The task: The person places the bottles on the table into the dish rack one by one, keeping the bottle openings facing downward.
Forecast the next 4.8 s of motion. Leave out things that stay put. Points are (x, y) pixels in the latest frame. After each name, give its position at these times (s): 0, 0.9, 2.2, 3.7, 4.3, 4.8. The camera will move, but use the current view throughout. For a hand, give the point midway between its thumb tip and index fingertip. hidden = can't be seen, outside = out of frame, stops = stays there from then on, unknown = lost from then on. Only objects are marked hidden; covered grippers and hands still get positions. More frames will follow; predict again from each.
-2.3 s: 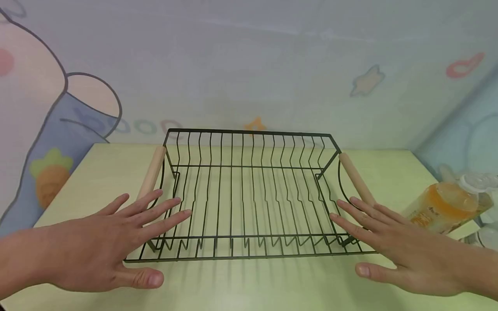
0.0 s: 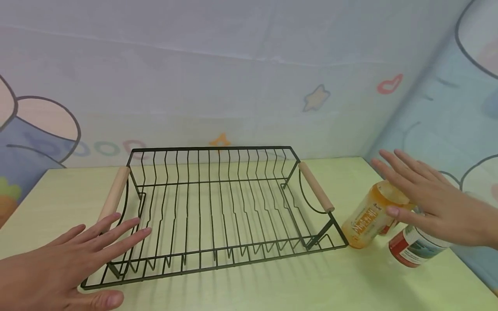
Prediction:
clear bottle with orange label: (375, 213) (375, 213) (373, 210) (409, 200) (380, 181) (333, 176)

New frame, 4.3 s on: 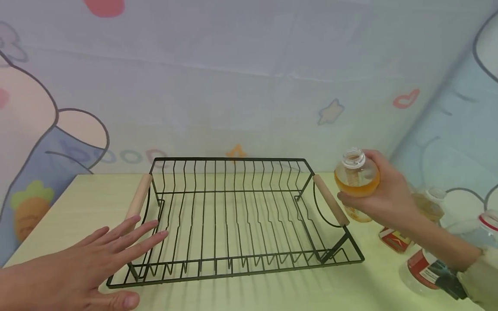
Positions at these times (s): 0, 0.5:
clear bottle with orange label: (357, 183) (315, 177)
right hand: (337, 175) (303, 175)

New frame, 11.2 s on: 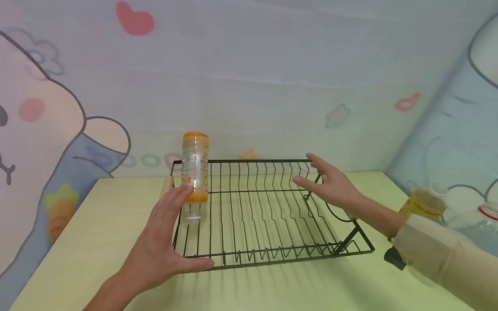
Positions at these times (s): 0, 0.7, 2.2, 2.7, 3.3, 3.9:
clear water bottle with red and white label: (465, 235) (465, 235) (465, 235) (465, 235) (458, 241) (455, 238)

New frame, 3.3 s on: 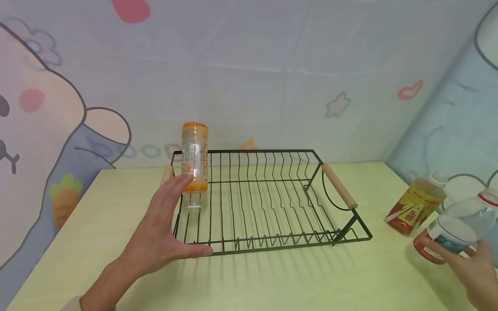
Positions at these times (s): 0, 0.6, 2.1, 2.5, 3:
clear water bottle with red and white label: (454, 231) (451, 227) (415, 192) (377, 177) (338, 171)
right hand: (431, 226) (413, 227) (400, 195) (370, 179) (340, 172)

